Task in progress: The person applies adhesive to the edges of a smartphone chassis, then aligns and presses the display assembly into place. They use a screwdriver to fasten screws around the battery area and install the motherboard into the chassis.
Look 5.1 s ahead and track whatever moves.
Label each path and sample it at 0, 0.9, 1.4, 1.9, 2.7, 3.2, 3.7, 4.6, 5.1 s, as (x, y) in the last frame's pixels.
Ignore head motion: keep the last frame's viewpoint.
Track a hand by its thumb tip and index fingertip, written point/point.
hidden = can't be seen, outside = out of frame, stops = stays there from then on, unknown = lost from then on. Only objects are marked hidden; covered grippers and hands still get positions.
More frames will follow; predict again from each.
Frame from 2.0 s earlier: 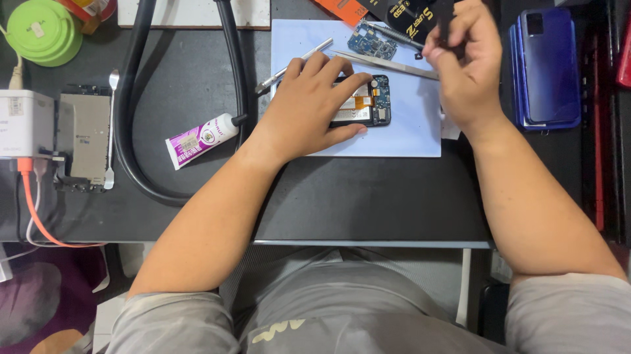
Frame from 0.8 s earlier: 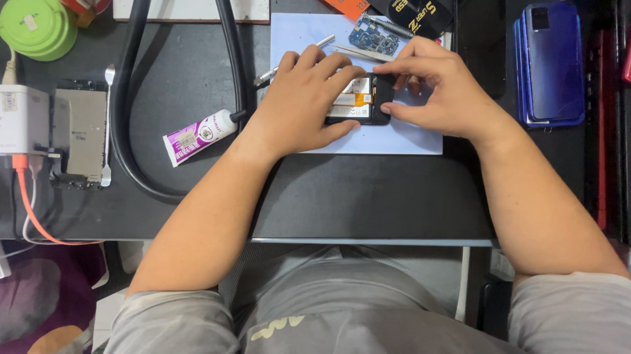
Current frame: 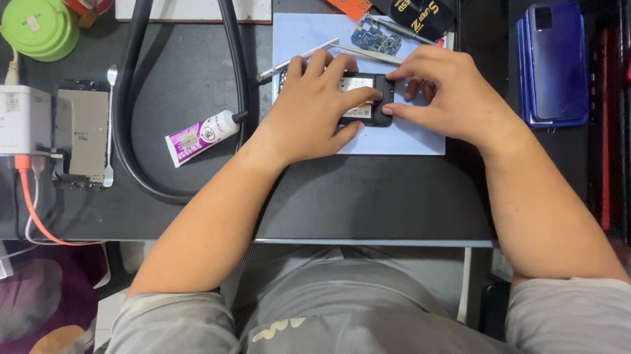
red-capped precision screwdriver: (402, 30) (406, 26) (412, 25) outside (414, 45) (419, 39) (419, 41) (426, 41) (432, 41)
open smartphone chassis with battery: (352, 100) (351, 95) (352, 104) (340, 106) stops
left hand: (358, 128)/(375, 98) (365, 131)/(388, 95) (366, 137)/(389, 107) (361, 82)/(354, 78) (350, 60)/(345, 46) (357, 66)/(350, 55) (354, 65)/(351, 57) (334, 50)/(331, 57) (358, 74)/(345, 69)
right hand: (386, 113)/(391, 78) (423, 49)/(436, 37) (420, 40)/(425, 29) (455, 1)/(464, 1) (427, 47)/(453, 13) (431, 38)/(474, 10) (434, 39)/(475, 16) (441, 38)/(484, 6) (448, 35)/(491, 11)

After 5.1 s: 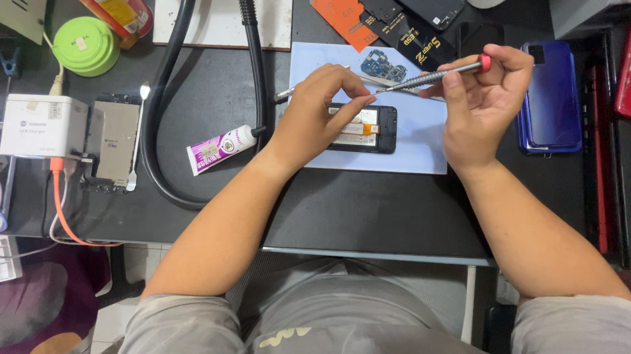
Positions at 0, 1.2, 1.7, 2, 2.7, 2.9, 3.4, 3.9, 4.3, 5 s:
red-capped precision screwdriver: (436, 76) (446, 81) (423, 99) (415, 100) (412, 98) (412, 98) (408, 100) stops
left hand: (370, 101)/(358, 96) (389, 128)/(381, 95) (375, 157)/(377, 111) stops
right hand: (449, 72)/(485, 54) (438, 90)/(501, 64) (414, 106)/(448, 80) (409, 107)/(437, 80) (414, 101)/(432, 74) (408, 105)/(434, 74) (408, 113)/(428, 84) (404, 114)/(426, 81) (403, 117)/(424, 85) (396, 120)/(419, 86)

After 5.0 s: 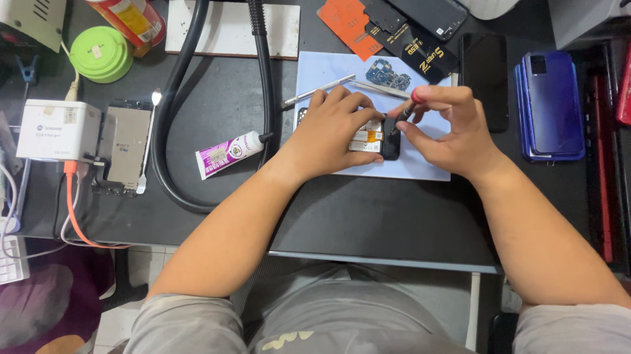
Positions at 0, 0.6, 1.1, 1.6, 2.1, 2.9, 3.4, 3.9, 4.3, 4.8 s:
red-capped precision screwdriver: (408, 109) (413, 107) (435, 98) (437, 99) (445, 99) (452, 105) (451, 109) (438, 94) (428, 115) (417, 123)
left hand: (378, 165)/(380, 120) (381, 164)/(380, 118) (386, 134)/(380, 130) (376, 125)/(375, 122) (382, 124)/(376, 125) (389, 135)/(381, 130) (388, 157)/(378, 111) (374, 169)/(376, 116) (375, 160)/(371, 108) (375, 160)/(370, 107)
right hand: (400, 128)/(422, 95) (404, 121)/(431, 89) (415, 113)/(465, 81) (416, 112)/(467, 83) (423, 112)/(478, 82) (427, 112)/(495, 89) (427, 115)/(489, 97) (425, 101)/(465, 74) (412, 123)/(453, 97) (401, 132)/(433, 107)

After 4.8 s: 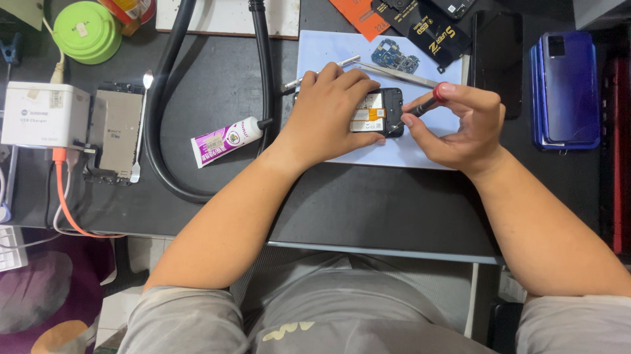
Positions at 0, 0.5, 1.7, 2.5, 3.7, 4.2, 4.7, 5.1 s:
red-capped precision screwdriver: (426, 105) (412, 112) (413, 115) (417, 115) (405, 115) (412, 113) (415, 112) (404, 113)
left hand: (379, 145)/(375, 87) (379, 143)/(385, 119) (375, 137)/(385, 126) (378, 139)/(382, 101) (378, 141)/(379, 102) stops
right hand: (408, 115)/(445, 88) (409, 120)/(429, 96) (412, 124)/(434, 101) (403, 122)/(435, 96) (407, 128)/(427, 106) (399, 125)/(425, 95) (395, 122)/(428, 93) (399, 128)/(416, 100)

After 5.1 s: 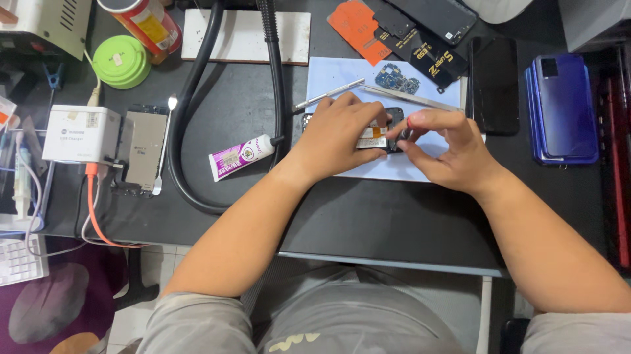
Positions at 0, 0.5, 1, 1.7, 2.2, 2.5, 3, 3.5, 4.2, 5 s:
red-capped precision screwdriver: (405, 133) (407, 126) (436, 96) (441, 91) (447, 91) (454, 89) stops
left hand: (380, 161)/(382, 125) (382, 160)/(382, 124) (389, 146)/(384, 107) (394, 131)/(384, 125) (390, 122)/(381, 119) (388, 113)/(375, 112) (393, 124)/(384, 117) stops
right hand: (401, 146)/(417, 120) (403, 144)/(416, 116) (429, 108)/(470, 72) (431, 104)/(480, 69) (434, 103)/(488, 68) (441, 98)/(499, 65) (439, 98)/(497, 72) (440, 100)/(498, 76) (440, 103)/(500, 84) (443, 103)/(498, 79)

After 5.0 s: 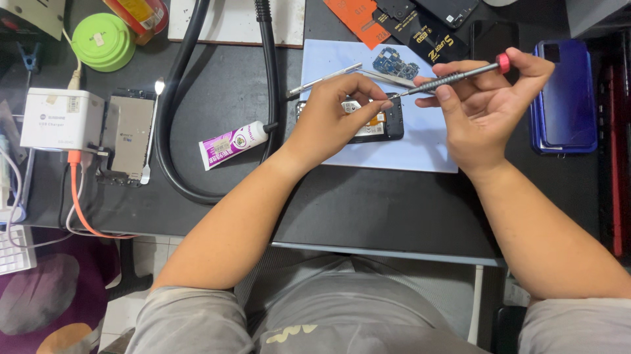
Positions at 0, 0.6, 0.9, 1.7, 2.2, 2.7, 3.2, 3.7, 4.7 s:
red-capped precision screwdriver: (456, 78) (451, 72) (438, 72) (434, 72) (424, 73) (429, 71) (426, 68) (431, 68) (429, 60)
left hand: (387, 107)/(381, 101) (377, 154)/(372, 86) (377, 150)/(373, 96) (377, 150)/(373, 97) stops
right hand: (443, 88)/(500, 62) (440, 79)/(488, 55) (427, 80)/(466, 56) (425, 78)/(462, 53) (419, 82)/(448, 46) (428, 75)/(459, 46) (421, 80)/(450, 47) (415, 74)/(456, 44) (420, 76)/(454, 33)

